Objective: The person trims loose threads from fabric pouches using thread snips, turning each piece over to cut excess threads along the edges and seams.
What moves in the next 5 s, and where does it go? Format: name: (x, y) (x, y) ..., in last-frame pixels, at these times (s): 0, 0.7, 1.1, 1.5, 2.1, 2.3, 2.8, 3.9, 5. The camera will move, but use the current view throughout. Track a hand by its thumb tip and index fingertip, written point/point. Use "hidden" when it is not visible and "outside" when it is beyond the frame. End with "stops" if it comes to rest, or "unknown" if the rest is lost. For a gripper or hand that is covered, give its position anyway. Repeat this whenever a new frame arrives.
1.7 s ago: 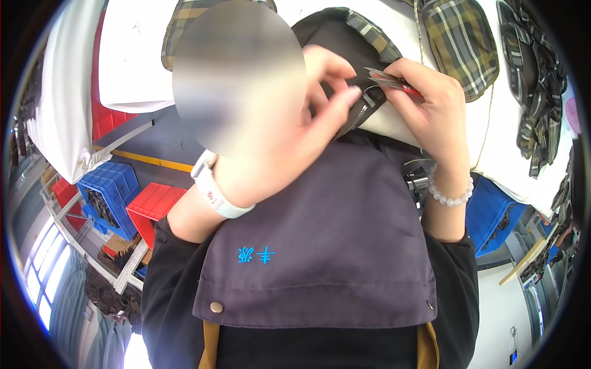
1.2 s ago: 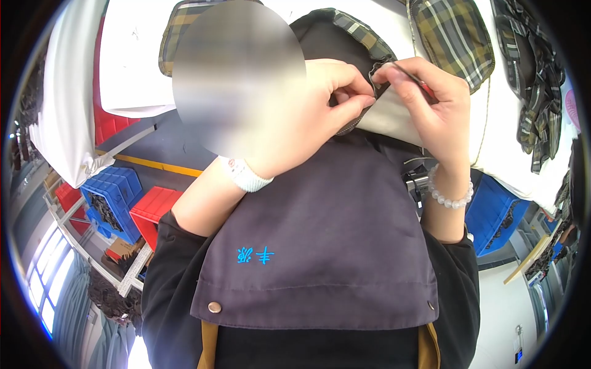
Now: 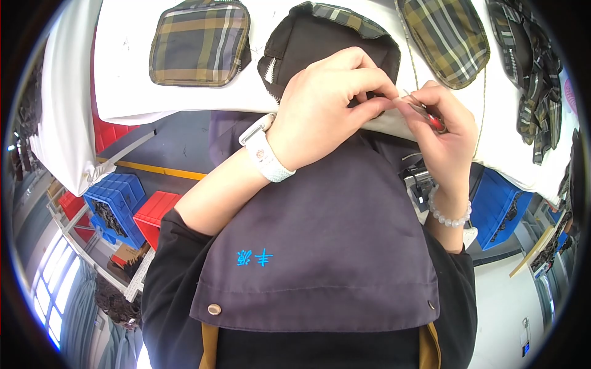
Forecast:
red-handled thread snips: (426, 114) (420, 118) (421, 118) (428, 109) (418, 117) (418, 116) (429, 94) (431, 49) (457, 57)
plaid zip pouch with black lining: (328, 57) (329, 57) (330, 58) (330, 59) (331, 59) (331, 59) (333, 61) (363, 117) (369, 52)
left hand: (379, 102)/(388, 90) (377, 94)/(378, 90) (377, 105)/(377, 82) (377, 103)/(378, 83) (383, 97)/(379, 88) (383, 93)/(377, 87) (370, 74)/(365, 73) (325, 38)/(322, 40) (316, 53)/(315, 11)
right hand: (406, 110)/(406, 100) (405, 116)/(415, 107) (409, 117)/(417, 107) (408, 110)/(419, 100) (406, 117)/(414, 106) (404, 114)/(413, 106) (396, 77)/(405, 74) (409, 53)/(414, 67) (439, 43)/(432, 44)

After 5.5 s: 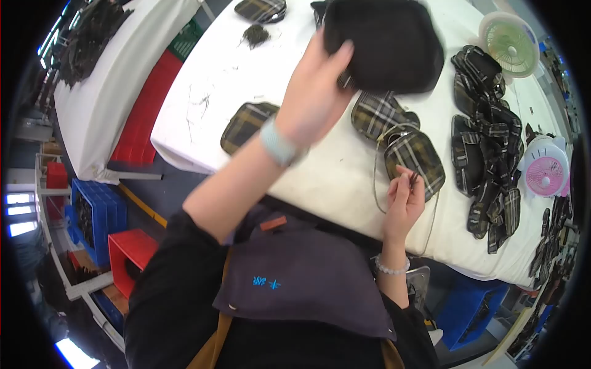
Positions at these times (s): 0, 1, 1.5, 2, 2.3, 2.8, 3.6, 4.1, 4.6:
red-handled thread snips: (413, 181) (403, 182) (385, 192) (388, 197) (354, 193) (392, 197) (362, 179) (350, 167) (346, 176)
plaid zip pouch with black lining: (380, 115) (322, 109) (342, 177) (309, 180) (309, 176) (325, 176) (296, 177) stops
left hand: (349, 44)/(354, 21) (325, 135)/(313, 93) (314, 168)/(314, 135) (270, 160)/(270, 140) (304, 191)/(304, 186) (294, 169)/(286, 152) (331, 174)/(341, 146) (291, 152)/(292, 142) (327, 194)/(324, 182)
right hand: (404, 175)/(397, 169) (391, 174)/(390, 186) (376, 183)/(379, 178) (373, 185)/(375, 180) (342, 193)/(348, 193) (370, 194)/(369, 197) (345, 173)/(349, 170) (335, 165)/(339, 147) (332, 180)/(339, 165)

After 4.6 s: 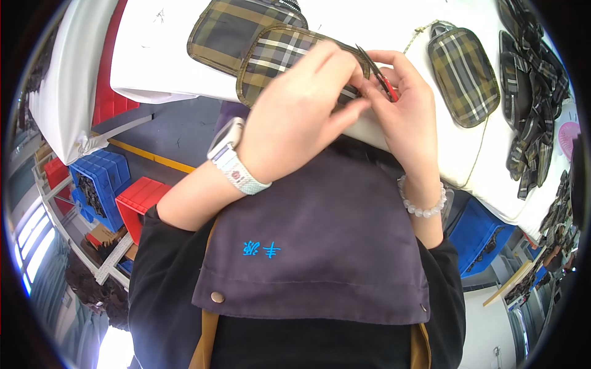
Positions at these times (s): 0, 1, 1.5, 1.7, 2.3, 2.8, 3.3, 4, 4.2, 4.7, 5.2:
red-handled thread snips: (379, 76) (385, 112) (385, 121) (381, 123) (382, 124) (382, 127) (403, 97) (380, 77) (385, 99) (375, 107) (375, 107)
plaid zip pouch with black lining: (300, 72) (305, 79) (306, 80) (306, 79) (307, 80) (307, 80) (307, 79) (319, 86) (317, 85) (321, 86) (323, 86)
left hand: (354, 102)/(350, 84) (352, 93)/(351, 85) (348, 110)/(348, 96) (346, 113)/(347, 100) (345, 108)/(341, 101) (344, 109)/(344, 104) (358, 127)/(351, 81) (335, 98)/(333, 63) (338, 100)/(345, 75) (341, 91)/(341, 78) (340, 84)/(335, 77)
right hand: (358, 81)/(367, 60) (375, 111)/(385, 105) (374, 119)/(384, 112) (370, 122)/(381, 115) (372, 122)/(381, 118) (368, 127)/(378, 120) (383, 92)/(385, 81) (357, 80)/(372, 67) (370, 102)/(384, 88) (361, 108)/(374, 98) (360, 106)/(373, 101)

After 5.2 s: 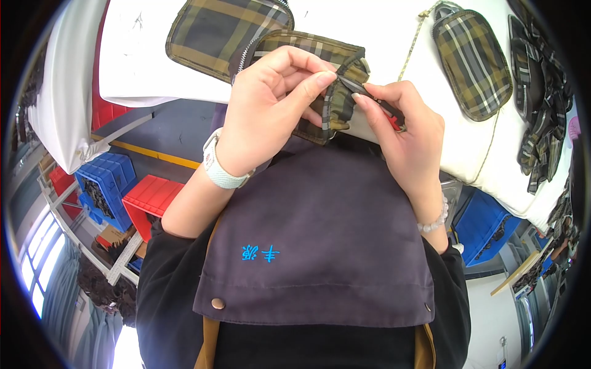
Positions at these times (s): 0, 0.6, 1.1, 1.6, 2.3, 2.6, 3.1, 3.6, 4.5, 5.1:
red-handled thread snips: (374, 101) (367, 123) (364, 124) (365, 124) (363, 123) (363, 121) (362, 129) (364, 125) (400, 111) (452, 123)
plaid zip pouch with black lining: (312, 81) (309, 81) (310, 81) (309, 81) (308, 81) (308, 81) (308, 82) (307, 82) (304, 91) (356, 74)
left hand: (332, 78)/(327, 70) (331, 120)/(340, 80) (330, 118)/(338, 79) (329, 118)/(337, 78) (329, 117)/(337, 77) (327, 115)/(337, 77) (323, 120)/(340, 80) (319, 116)/(337, 79) (267, 51)/(266, 29) (281, 85)/(279, 48)
right hand: (357, 101)/(372, 95) (354, 124)/(369, 111) (351, 124)/(365, 113) (353, 123)/(367, 111) (350, 122)/(365, 109) (348, 121)/(364, 108) (350, 128)/(364, 115) (349, 127)/(363, 113) (390, 103)/(391, 84) (462, 121)/(455, 85)

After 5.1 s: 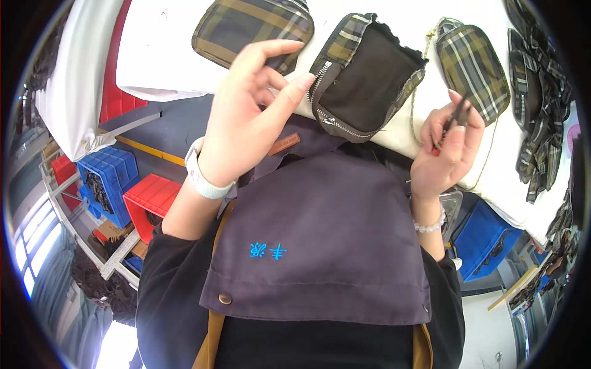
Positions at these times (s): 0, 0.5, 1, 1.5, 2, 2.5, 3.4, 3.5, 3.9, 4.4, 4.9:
red-handled thread snips: (452, 125) (394, 79) (363, 103) (393, 99) (377, 107) (386, 116) (389, 118) (389, 118) (386, 115) (388, 118) (386, 113)
plaid zip pouch with black lining: (368, 78) (374, 100) (383, 96) (381, 98) (385, 98) stops
left hand: (300, 83)/(300, 51) (342, 110)/(347, 80) (335, 102)/(339, 71) (339, 91)/(337, 90) (337, 84)/(341, 82) (346, 102)/(348, 74) (346, 95)/(349, 73) (346, 96)/(351, 75) (348, 97)/(349, 79) (348, 98)/(347, 81) (350, 101)/(346, 86)
right hand: (461, 122)/(455, 91) (384, 94)/(395, 72) (362, 111)/(367, 93) (376, 104)/(388, 82) (366, 108)/(380, 101) (376, 113)/(387, 102) (376, 119)/(391, 108) (376, 119)/(390, 108) (372, 120)/(387, 105) (372, 123)/(390, 111) (373, 117)/(388, 106)

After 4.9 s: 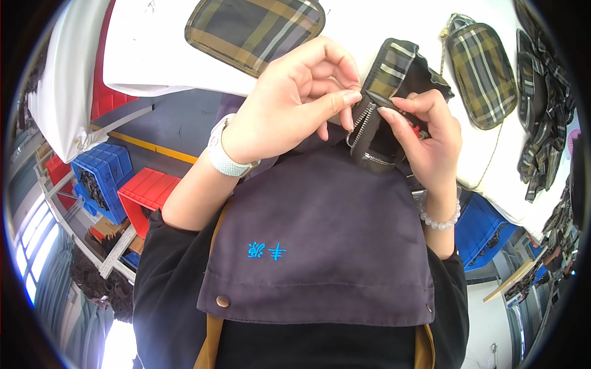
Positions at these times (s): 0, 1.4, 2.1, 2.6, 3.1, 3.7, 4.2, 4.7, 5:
red-handled thread snips: (394, 112) (400, 117) (407, 103) (412, 70) (382, 100) (380, 100) (381, 96) (383, 97) (394, 90)
plaid zip pouch with black lining: (396, 101) (392, 102) (388, 101) (383, 97) (392, 94) (392, 95) (393, 93) (393, 95) (389, 98)
left hand: (358, 99)/(354, 83) (349, 99)/(353, 110) (348, 99)/(355, 103) (357, 112)/(363, 69) (343, 89)/(341, 80) (344, 89)/(342, 79) (344, 90)/(343, 76) (346, 91)/(346, 77) (352, 90)/(348, 77)
right hand: (381, 115)/(396, 104) (386, 122)/(404, 106) (399, 106)/(409, 90) (408, 82)/(409, 66) (368, 106)/(387, 87) (366, 107)/(381, 92) (369, 104)/(383, 88) (366, 101)/(381, 88) (386, 98)/(400, 79)

